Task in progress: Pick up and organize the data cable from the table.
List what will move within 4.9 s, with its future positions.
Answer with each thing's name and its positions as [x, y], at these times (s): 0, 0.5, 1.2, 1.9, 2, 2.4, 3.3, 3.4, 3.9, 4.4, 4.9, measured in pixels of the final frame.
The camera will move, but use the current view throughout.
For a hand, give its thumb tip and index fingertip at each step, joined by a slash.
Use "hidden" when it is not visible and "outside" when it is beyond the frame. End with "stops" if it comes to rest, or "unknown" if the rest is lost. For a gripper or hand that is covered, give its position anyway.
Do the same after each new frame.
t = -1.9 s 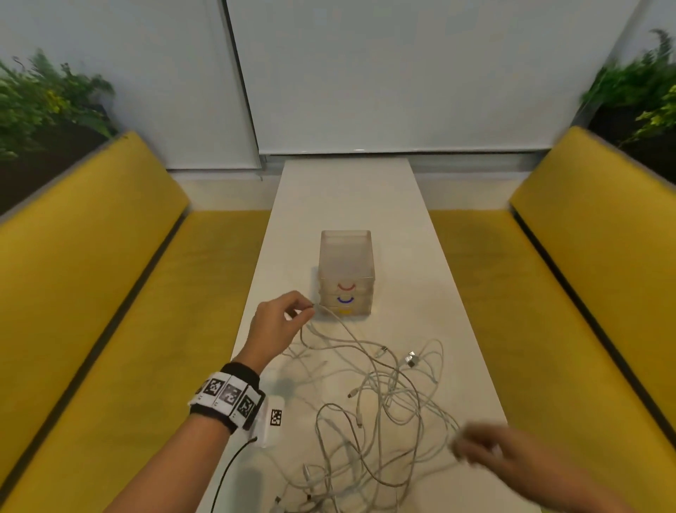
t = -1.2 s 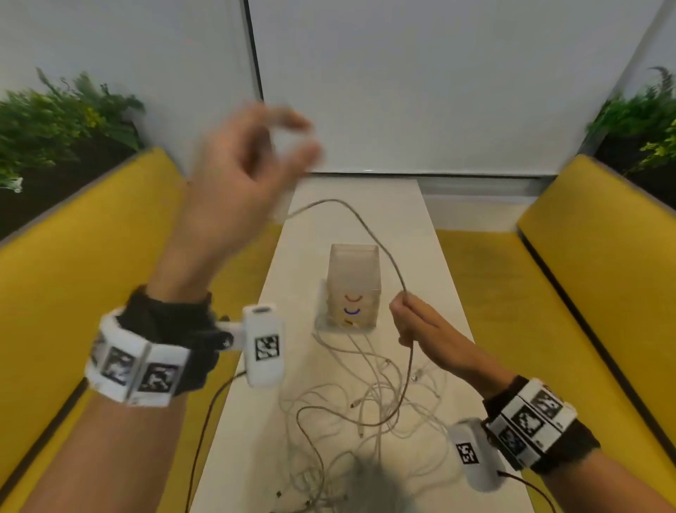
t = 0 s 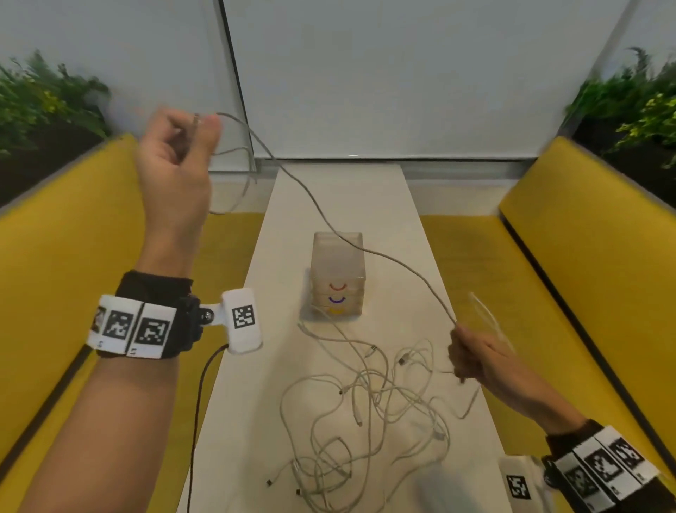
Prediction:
bunch of white and grey data cables: [364, 397] [361, 400] [361, 426] [358, 385] [357, 398] [358, 387] [359, 395] [359, 395] [356, 398] [352, 394] [333, 402]
left hand: [212, 110]/[202, 135] [301, 187]/[290, 199] [295, 218]/[305, 227] [290, 245]/[301, 255] [289, 246]/[300, 251] [338, 257]/[339, 268] [353, 234]/[345, 230] [362, 253]/[346, 267] [369, 264]/[361, 264] [278, 178]/[263, 195] [304, 256]/[323, 258]
right hand: [459, 328]/[476, 360] [415, 321]/[420, 348] [422, 408]/[414, 414] [420, 344]/[411, 338] [416, 339]/[416, 341] [394, 269]/[395, 279] [358, 259]/[365, 278] [356, 249]/[354, 266] [348, 279]/[350, 304] [371, 296]/[379, 324] [380, 330]/[369, 334]

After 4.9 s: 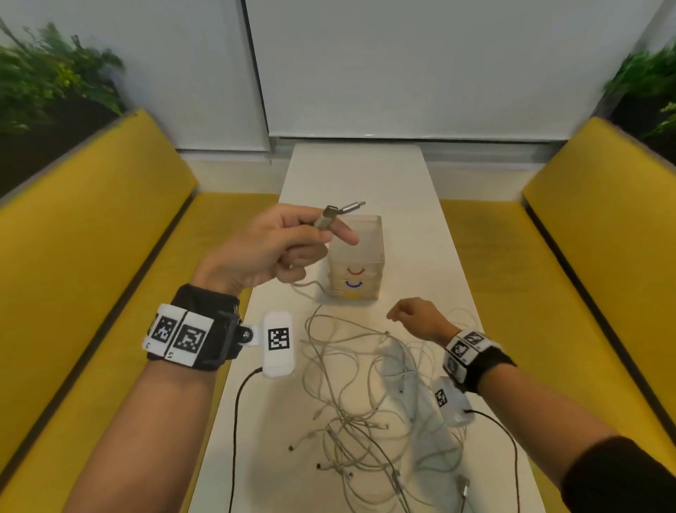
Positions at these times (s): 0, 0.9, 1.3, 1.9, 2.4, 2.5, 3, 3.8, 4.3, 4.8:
bunch of white and grey data cables: [359, 391] [353, 388] [371, 365] [369, 361] [371, 361] [368, 363] [367, 355] [359, 361] [359, 378] [361, 362]
left hand: [332, 239]/[351, 242] [325, 237]/[313, 250] [371, 231]/[372, 245] [365, 203]/[350, 198] [356, 238]/[329, 250] [340, 203]/[331, 211] [342, 169]/[311, 137] [312, 158]/[315, 187] [324, 182]/[340, 196] [326, 229]/[316, 223]
right hand: [400, 317]/[389, 321] [366, 294]/[372, 300] [365, 248]/[365, 250] [367, 255]/[369, 275] [375, 266]/[375, 282] [381, 273]/[389, 293] [386, 292]/[397, 307] [403, 285]/[419, 313] [423, 360]/[416, 366] [407, 429]/[391, 428]

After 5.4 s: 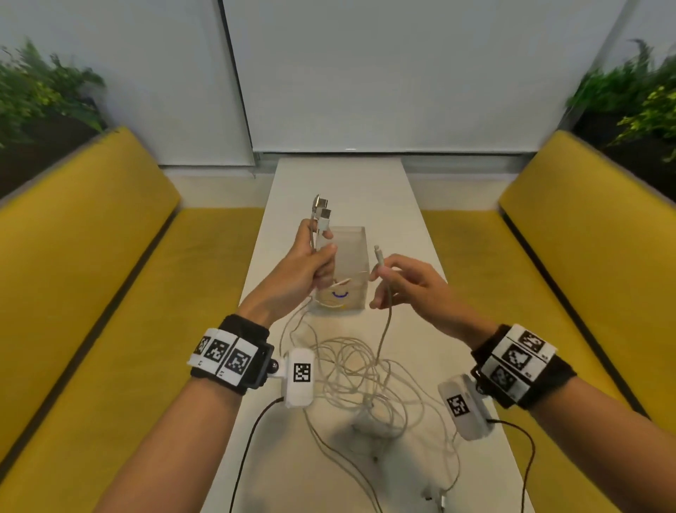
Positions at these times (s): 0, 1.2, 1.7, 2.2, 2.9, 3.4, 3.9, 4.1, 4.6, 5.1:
bunch of white and grey data cables: [359, 370] [366, 373] [335, 328] [387, 355] [328, 321] [341, 361] [341, 368] [343, 367] [349, 367] [345, 343]
left hand: [332, 243]/[329, 240] [383, 254]/[373, 264] [216, 135]/[237, 159] [381, 273]/[397, 266] [250, 146]/[252, 174] [278, 190]/[279, 207] [307, 231]/[320, 235] [315, 243]/[320, 250] [323, 254]/[324, 262] [345, 259]/[352, 268]
right hand: [381, 273]/[371, 284] [376, 256]/[363, 266] [407, 281]/[423, 309] [381, 279]/[381, 294] [391, 303]/[410, 327] [450, 356]/[414, 349] [394, 347]/[407, 358] [396, 348]/[404, 358] [385, 301]/[392, 309] [337, 274]/[342, 282]

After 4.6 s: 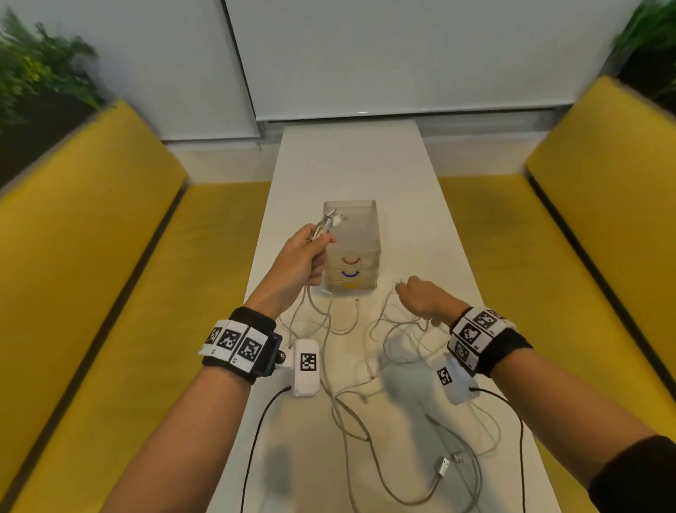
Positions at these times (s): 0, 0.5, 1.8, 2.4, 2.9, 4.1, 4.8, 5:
bunch of white and grey data cables: [359, 354] [353, 333] [326, 328] [352, 349] [351, 362] [330, 381] [315, 379] [299, 370]
left hand: [328, 236]/[329, 245] [351, 241]/[359, 251] [224, 163]/[236, 161] [325, 217]/[329, 219] [305, 204]/[302, 185] [294, 236]/[297, 262] [236, 194]/[240, 218] [233, 197]/[233, 227]
right hand: [398, 282]/[405, 290] [343, 258]/[349, 267] [362, 288]/[370, 307] [377, 265]/[393, 289] [400, 267]/[408, 294] [439, 412]/[452, 408] [407, 351]/[405, 350] [349, 338]/[341, 341]

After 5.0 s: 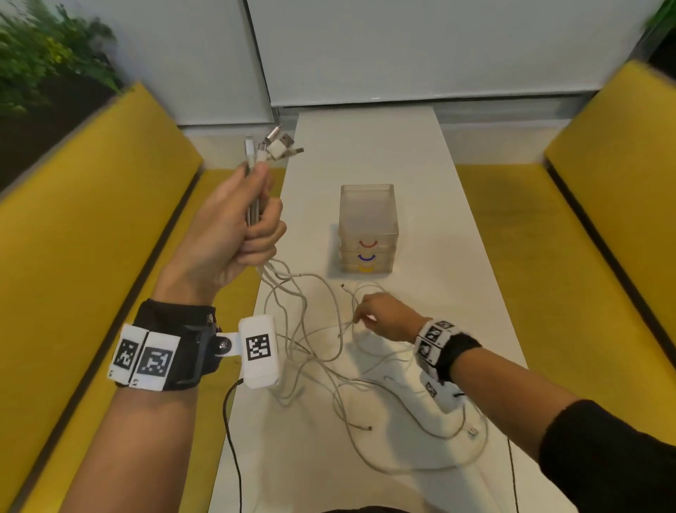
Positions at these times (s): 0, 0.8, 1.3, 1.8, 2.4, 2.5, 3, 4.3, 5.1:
bunch of white and grey data cables: [327, 338] [335, 314] [362, 320] [370, 307] [339, 310] [337, 316] [381, 292] [422, 181] [356, 298]
left hand: [267, 167]/[266, 198] [307, 196]/[302, 195] [349, 203]/[332, 208] [349, 179]/[353, 183] [191, 101]/[211, 114] [149, 89]/[169, 100] [346, 152]/[357, 173] outside/[205, 34] [337, 141]/[344, 161]
right hand: [366, 319]/[358, 322] [349, 239]/[347, 241] [363, 189]/[361, 190] [353, 221]/[365, 195] [424, 285]/[441, 297] [446, 304]/[460, 310] [364, 260]/[364, 259] [417, 182]/[436, 217] [369, 389]/[344, 389]

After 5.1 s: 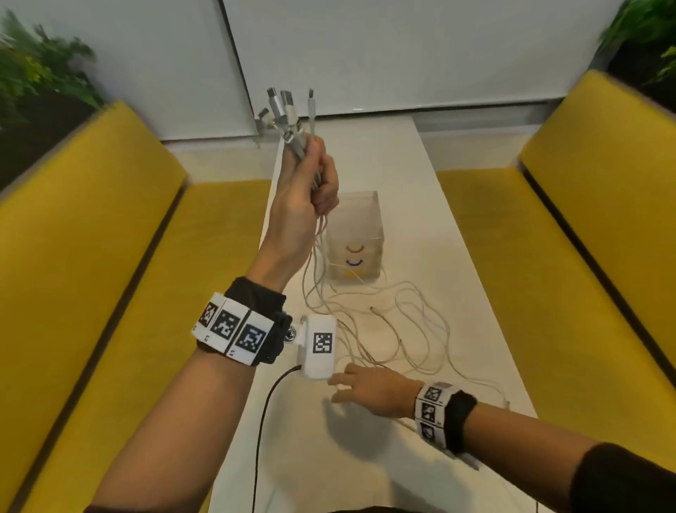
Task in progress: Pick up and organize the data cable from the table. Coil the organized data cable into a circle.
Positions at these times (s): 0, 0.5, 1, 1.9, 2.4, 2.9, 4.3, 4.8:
bunch of white and grey data cables: [343, 296] [336, 307] [357, 303] [358, 271] [388, 275] [401, 250] [363, 301] [357, 303]
left hand: [318, 148]/[325, 167] [308, 177]/[310, 196] [337, 212]/[352, 205] [257, 134]/[280, 158] [384, 277]/[391, 250] [314, 205]/[298, 216] [383, 236]/[377, 254] [377, 245]/[376, 264]
right hand: [362, 390]/[337, 392] [335, 393]/[336, 390] [355, 220]/[353, 230] [335, 285]/[366, 288] [366, 290]/[362, 285] [403, 283]/[434, 284] [395, 178]/[367, 180] [375, 205]/[358, 213]

